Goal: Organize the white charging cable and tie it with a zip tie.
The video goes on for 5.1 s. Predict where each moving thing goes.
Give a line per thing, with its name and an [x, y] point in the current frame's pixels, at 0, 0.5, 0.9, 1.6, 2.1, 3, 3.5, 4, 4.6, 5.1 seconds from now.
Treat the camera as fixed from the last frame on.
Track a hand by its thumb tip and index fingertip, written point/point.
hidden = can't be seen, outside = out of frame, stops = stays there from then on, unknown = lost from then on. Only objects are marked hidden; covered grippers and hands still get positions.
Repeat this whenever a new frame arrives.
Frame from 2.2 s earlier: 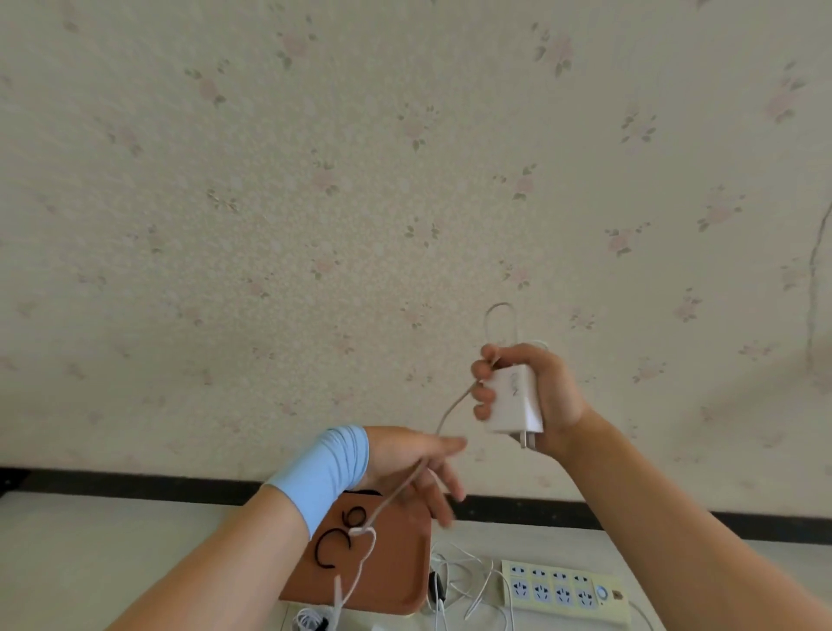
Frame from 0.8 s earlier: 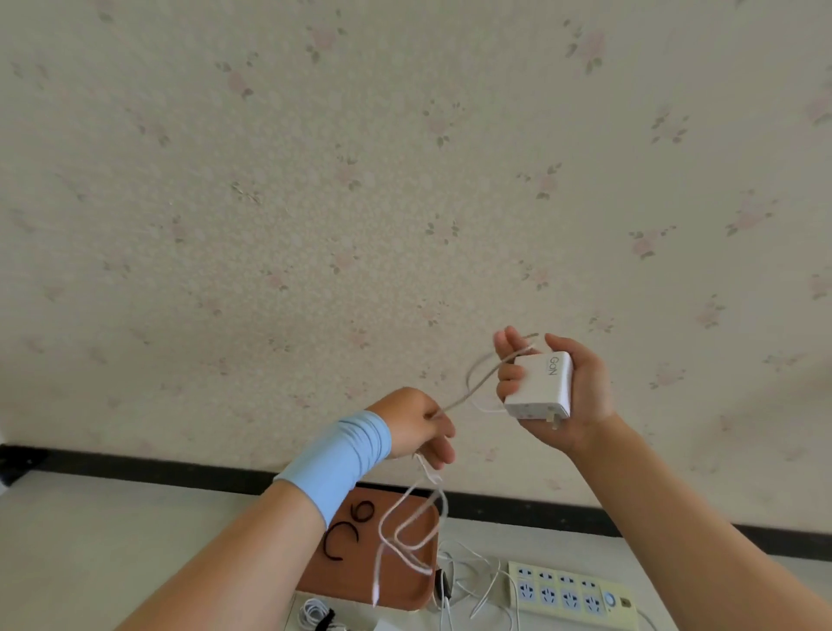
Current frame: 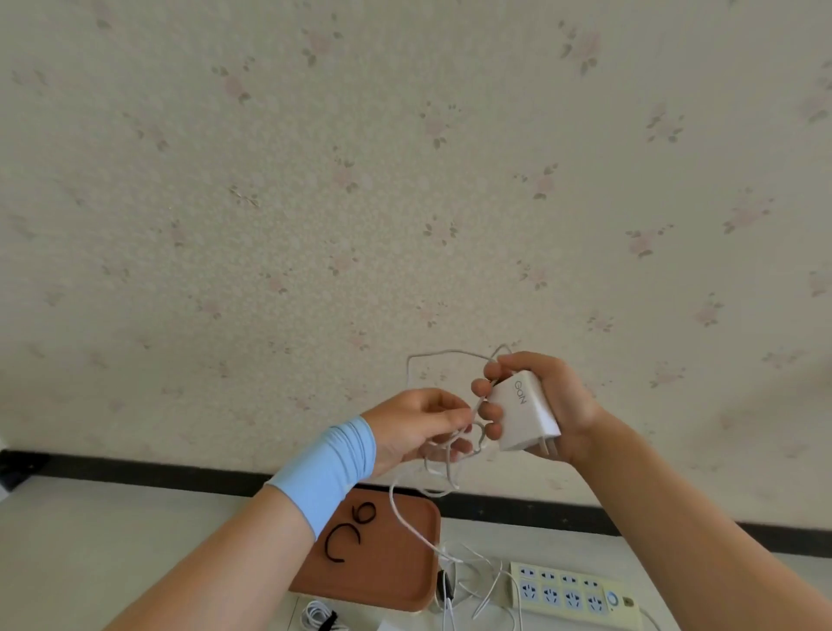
white charger with cable: [523, 410] [529, 396] [515, 407] [536, 403] [517, 439] [512, 418] [506, 448] [510, 468] [515, 475] [504, 501]
left hand: [472, 407]/[474, 418] [441, 399]/[443, 407] [419, 406]/[425, 402] [400, 411]/[392, 424] [403, 357]/[405, 353] [375, 346]/[445, 396] [410, 355]/[415, 352] [366, 348]/[377, 347] [449, 417]/[448, 435] [452, 396]/[439, 420]
right hand: [492, 370]/[487, 379] [518, 360]/[523, 371] [499, 368]/[505, 378] [521, 367]/[523, 374] [480, 408]/[479, 431] [482, 376]/[465, 387] [466, 410]/[426, 431] [457, 443]/[450, 460] [477, 454]/[448, 448] [445, 450]/[438, 462]

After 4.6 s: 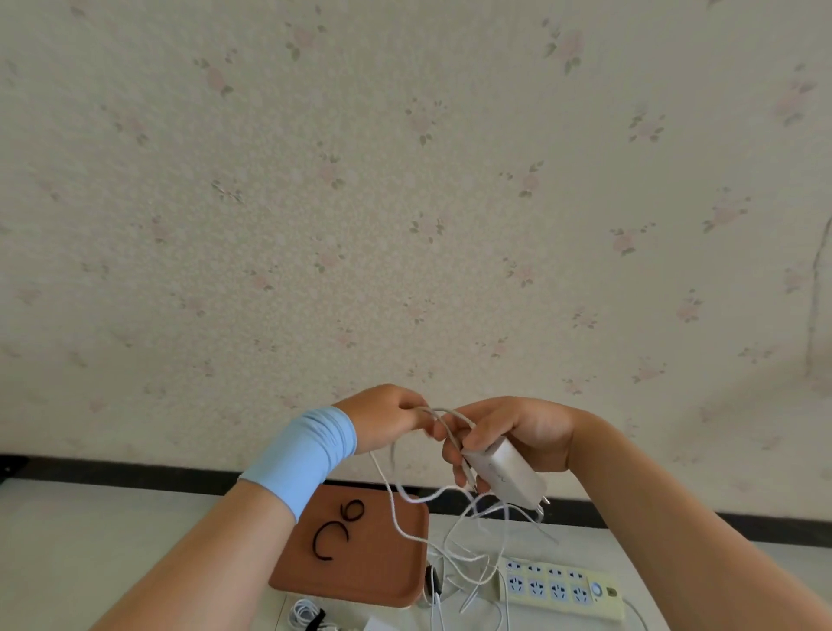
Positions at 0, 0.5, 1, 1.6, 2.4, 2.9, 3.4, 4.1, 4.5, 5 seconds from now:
white charger with cable: [501, 470] [490, 496] [471, 472] [526, 464] [495, 497] [520, 453] [523, 464] [511, 472] [500, 497] [501, 474]
left hand: [436, 413]/[434, 431] [438, 392]/[425, 416] [429, 367]/[420, 393] [374, 334]/[383, 355] [387, 324]/[412, 350] [400, 399]/[426, 402] [363, 492]/[356, 429] [426, 362]/[436, 370] [393, 343]/[397, 342] [457, 392]/[464, 399]
right hand: [462, 450]/[435, 444] [431, 446]/[424, 458] [439, 408]/[411, 406] [477, 388]/[458, 407] [415, 422]/[416, 450] [500, 356]/[483, 375] [489, 370]/[475, 392] [449, 389]/[442, 393] [401, 434]/[409, 452] [454, 382]/[456, 404]

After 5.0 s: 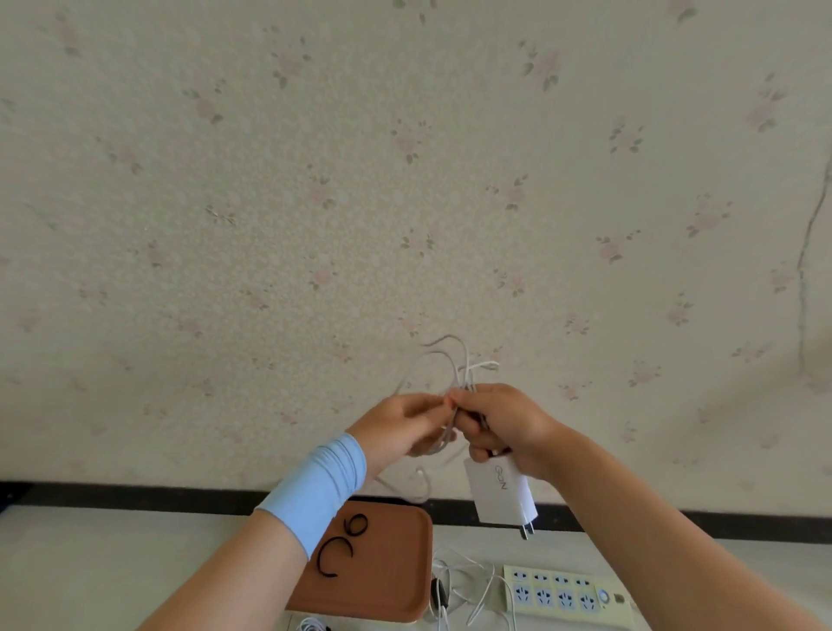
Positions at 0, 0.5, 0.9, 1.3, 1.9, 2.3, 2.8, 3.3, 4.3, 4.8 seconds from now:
white charger with cable: [498, 485] [512, 467] [512, 506] [496, 494] [482, 499] [481, 482] [488, 469] [498, 467] [513, 518] [504, 482]
left hand: [451, 406]/[459, 411] [435, 396]/[446, 412] [395, 361]/[400, 366] [384, 381]/[391, 382] [395, 354]/[409, 354] [412, 420]/[428, 402] [388, 422]/[423, 412] [425, 428]/[432, 442] [409, 407]/[430, 383] [417, 420]/[400, 438]
right hand: [449, 395]/[451, 417] [471, 368]/[460, 385] [411, 448]/[426, 457] [409, 439]/[425, 413] [413, 422]/[428, 438] [447, 388]/[443, 404] [471, 375]/[464, 390] [476, 368]/[464, 385] [420, 464]/[422, 484] [452, 398]/[445, 414]

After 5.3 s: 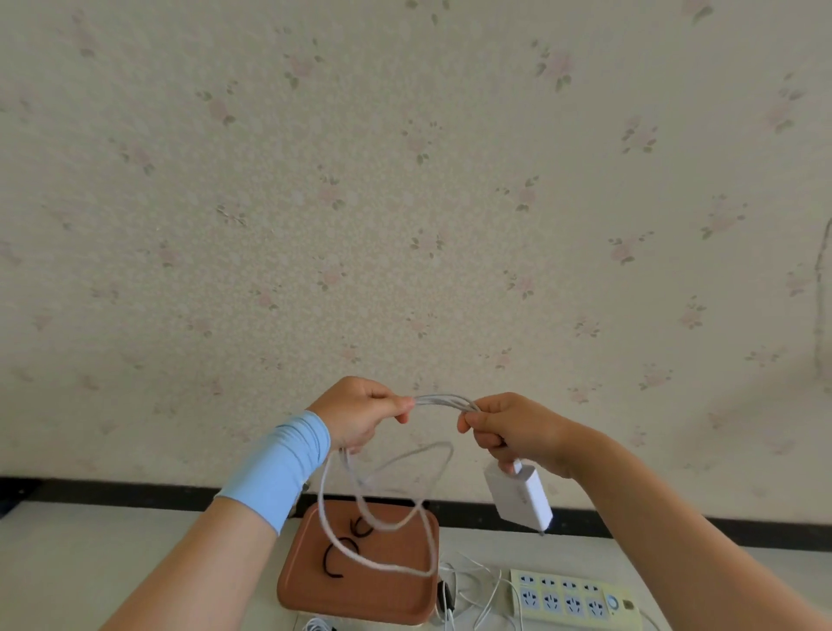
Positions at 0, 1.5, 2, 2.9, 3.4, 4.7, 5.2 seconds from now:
white charger with cable: [516, 492] [445, 531] [479, 491] [492, 514] [492, 542] [445, 482] [437, 478]
left hand: [414, 399]/[405, 422] [372, 327]/[391, 344] [395, 368]/[409, 379] [409, 354]/[425, 363] [379, 387]/[386, 331] [428, 413]/[395, 450] [420, 369]/[413, 399]
right hand: [468, 417]/[460, 438] [390, 470]/[404, 491] [439, 403]/[424, 420] [405, 478]/[420, 505] [425, 493]/[427, 525] [423, 441]/[429, 439] [419, 418]/[429, 433]

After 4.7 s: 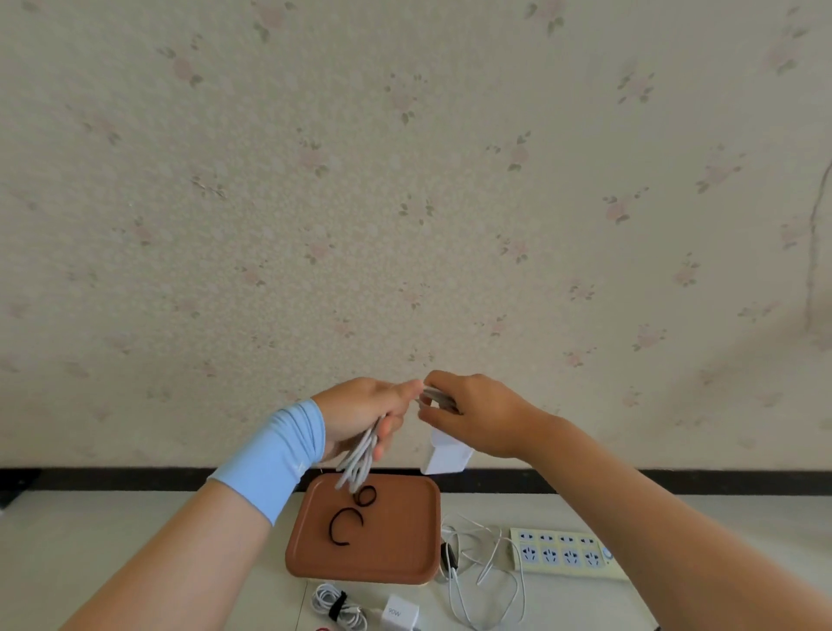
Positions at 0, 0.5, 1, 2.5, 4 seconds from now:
white charger with cable: [445, 448] [437, 444] [456, 459] [444, 470] [418, 459]
left hand: [425, 381]/[394, 419] [415, 337]/[409, 368] [401, 330]/[423, 366] [422, 336]/[431, 361] [419, 367]/[435, 389]
right hand: [421, 409]/[427, 407] [416, 387]/[427, 401] [400, 379]/[417, 395] [425, 430]/[414, 441] [390, 431]/[380, 427]

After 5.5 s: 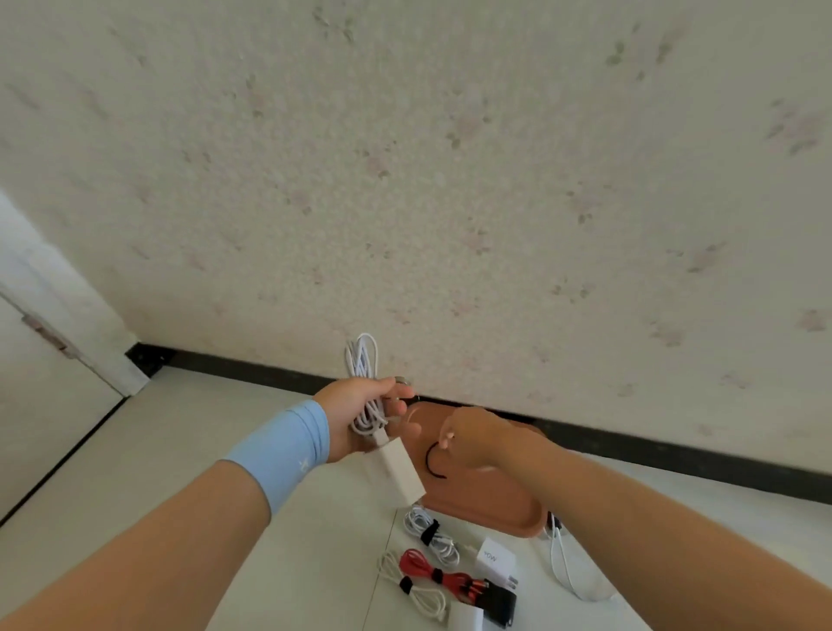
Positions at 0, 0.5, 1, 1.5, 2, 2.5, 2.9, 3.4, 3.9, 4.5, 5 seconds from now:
white charger with cable: [387, 449] [380, 446] [404, 424] [467, 432] [575, 431] [589, 415] [639, 416] [577, 399] [571, 404] [562, 383] [514, 417]
black cable tie strap: [428, 457] [419, 438] [440, 383] [572, 312] [713, 229] [705, 211] [712, 202] [710, 215] [612, 295] [616, 281] [573, 357]
left hand: [398, 382]/[417, 395] [398, 390]/[410, 404] [437, 368]/[437, 380] [522, 323]/[538, 372] [663, 339]/[670, 389] [695, 358]/[660, 346] [708, 337]/[695, 367] [633, 295]/[621, 325] [635, 335]/[641, 351] [589, 241]/[621, 296] [598, 318]/[602, 356]
right hand: [456, 443]/[451, 451] [431, 483]/[427, 475] [448, 405]/[437, 375] [566, 325]/[545, 345] [641, 235]/[636, 279] [651, 248]/[633, 271] [652, 245]/[642, 242] [705, 229]/[656, 204] [621, 292]/[640, 327] [638, 297]/[631, 323] [637, 331]/[600, 331]

